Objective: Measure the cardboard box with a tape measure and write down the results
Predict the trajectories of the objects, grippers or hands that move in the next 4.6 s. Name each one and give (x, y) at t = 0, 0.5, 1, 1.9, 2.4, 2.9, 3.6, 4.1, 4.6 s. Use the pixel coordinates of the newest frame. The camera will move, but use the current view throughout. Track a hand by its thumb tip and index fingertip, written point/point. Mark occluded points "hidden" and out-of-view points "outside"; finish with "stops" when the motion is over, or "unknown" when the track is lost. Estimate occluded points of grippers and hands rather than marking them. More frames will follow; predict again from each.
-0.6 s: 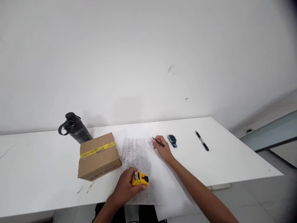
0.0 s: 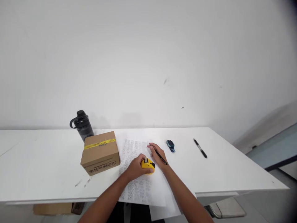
yellow tape measure: (148, 165) (149, 166) (152, 167) (150, 162) (149, 163) (149, 163) (150, 165) (149, 165) (112, 186)
thin black pen: (161, 157) (162, 148) (159, 148) (159, 148) (160, 148) (159, 148) (161, 147) (147, 149) hidden
left hand: (153, 169)/(147, 161) (153, 170)/(148, 162) (155, 173)/(153, 164) (151, 167)/(155, 159) (150, 167)/(154, 158) (150, 167)/(154, 158) (152, 169)/(155, 162) (153, 171)/(153, 162) (111, 189)/(104, 174)
right hand: (151, 146)/(150, 143) (150, 146)/(150, 152) (149, 147)/(149, 153) (150, 147)/(150, 153) (150, 147)/(151, 154) (150, 147)/(152, 155) (151, 146)/(151, 152) (153, 147)/(151, 142) unknown

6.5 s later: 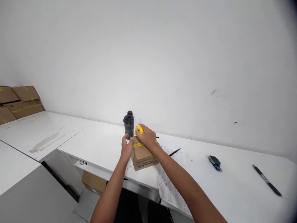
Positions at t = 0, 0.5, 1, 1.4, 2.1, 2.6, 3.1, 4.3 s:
yellow tape measure: (140, 130) (136, 135) (146, 153) (136, 132) (115, 146) (123, 145) (141, 143) (161, 153)
small cardboard box with yellow tape: (144, 154) (144, 154) (144, 154) (143, 153) (126, 162) (129, 160) (129, 156) (130, 142)
left hand: (132, 141)/(128, 135) (132, 137)/(135, 136) (132, 137)/(135, 136) (127, 139)/(129, 136) (115, 157)/(110, 150) (116, 154)/(113, 147) (117, 152)/(115, 145) (153, 151)/(142, 141)
right hand: (138, 130)/(140, 124) (134, 136)/(135, 130) (142, 153)/(145, 144) (134, 134)/(137, 124) (115, 150)/(112, 138) (123, 149)/(120, 138) (143, 147)/(139, 136) (163, 157)/(163, 149)

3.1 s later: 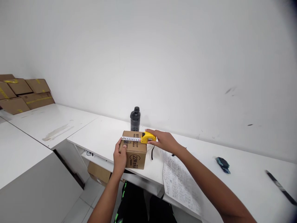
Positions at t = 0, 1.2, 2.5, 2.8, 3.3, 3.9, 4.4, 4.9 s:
yellow tape measure: (148, 138) (168, 148) (164, 140) stops
small cardboard box with yellow tape: (134, 149) (137, 137) stops
thin black pen: (181, 149) (181, 149) (217, 162) (212, 160) stops
left hand: (124, 144)/(122, 138) (160, 145)/(149, 135) (164, 138)/(161, 134) (164, 137)/(162, 133) stops
right hand: (149, 141)/(146, 130) (170, 152)/(170, 144) (206, 150)/(198, 155) (195, 152)/(196, 159) (196, 153)/(196, 159) (197, 153)/(197, 160) stops

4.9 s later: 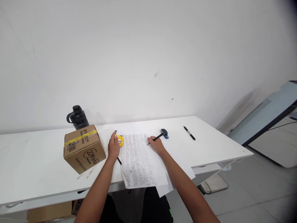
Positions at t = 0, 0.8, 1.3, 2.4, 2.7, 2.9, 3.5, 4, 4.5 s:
yellow tape measure: (120, 141) (120, 141) (120, 140) (120, 142) (119, 143) (119, 143) (119, 143) (113, 147) (54, 151)
small cardboard box with yellow tape: (84, 149) (84, 149) (84, 149) (84, 149) (84, 149) (84, 149) (84, 149) (84, 149) (90, 159)
thin black pen: (156, 139) (156, 139) (156, 138) (157, 139) (158, 142) (148, 140) (144, 135) stops
left hand: (116, 136)/(116, 132) (116, 136)/(118, 134) (122, 137)/(119, 134) (121, 138)/(119, 135) (121, 138)/(118, 135) (121, 138)/(116, 136) (120, 139)/(112, 136) (119, 151)/(95, 143) (66, 157)/(59, 156)
right hand: (148, 138)/(150, 144) (149, 138)/(151, 143) (149, 138)/(152, 144) (149, 136)/(150, 142) (150, 136)/(150, 138) (151, 137)/(151, 133) (149, 137)/(148, 134) (126, 134)/(110, 133) (43, 149)/(54, 149)

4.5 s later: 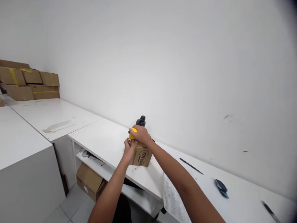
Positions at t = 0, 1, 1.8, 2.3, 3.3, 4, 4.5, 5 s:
yellow tape measure: (133, 133) (163, 139) (135, 133) (142, 128) (136, 127) (135, 128) (140, 137) (146, 149)
left hand: (136, 140)/(129, 137) (138, 139)/(136, 135) (139, 144)/(131, 140) unknown
right hand: (130, 129)/(132, 132) (163, 134)/(162, 138) (134, 127)/(136, 128) (141, 126)/(144, 124) (134, 129)/(138, 124) (133, 131)/(136, 125) unknown

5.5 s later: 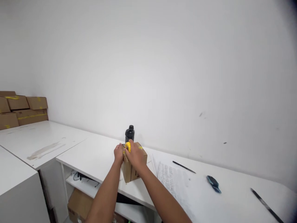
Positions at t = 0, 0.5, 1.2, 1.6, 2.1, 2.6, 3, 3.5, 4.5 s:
yellow tape measure: (128, 147) (136, 141) (183, 175) (171, 166) stops
small cardboard box with yellow tape: (133, 164) (133, 163) (136, 153) stops
thin black pen: (184, 167) (184, 167) (184, 167) (184, 167) (184, 167) (184, 167) (184, 167) (209, 184) (204, 187)
left hand: (122, 143)/(123, 147) (122, 143)/(123, 144) (182, 172)/(178, 169) (174, 163)/(166, 158) (172, 161)/(167, 159) (171, 159)/(170, 156) (171, 159)/(169, 158) stops
right hand: (126, 149)/(129, 140) (135, 143)/(139, 135) (190, 176)/(188, 169) (193, 169)/(192, 164) (199, 171)/(198, 168) (195, 170)/(197, 165) (195, 164)/(194, 167) (198, 167)/(199, 169) (195, 170)/(194, 168)

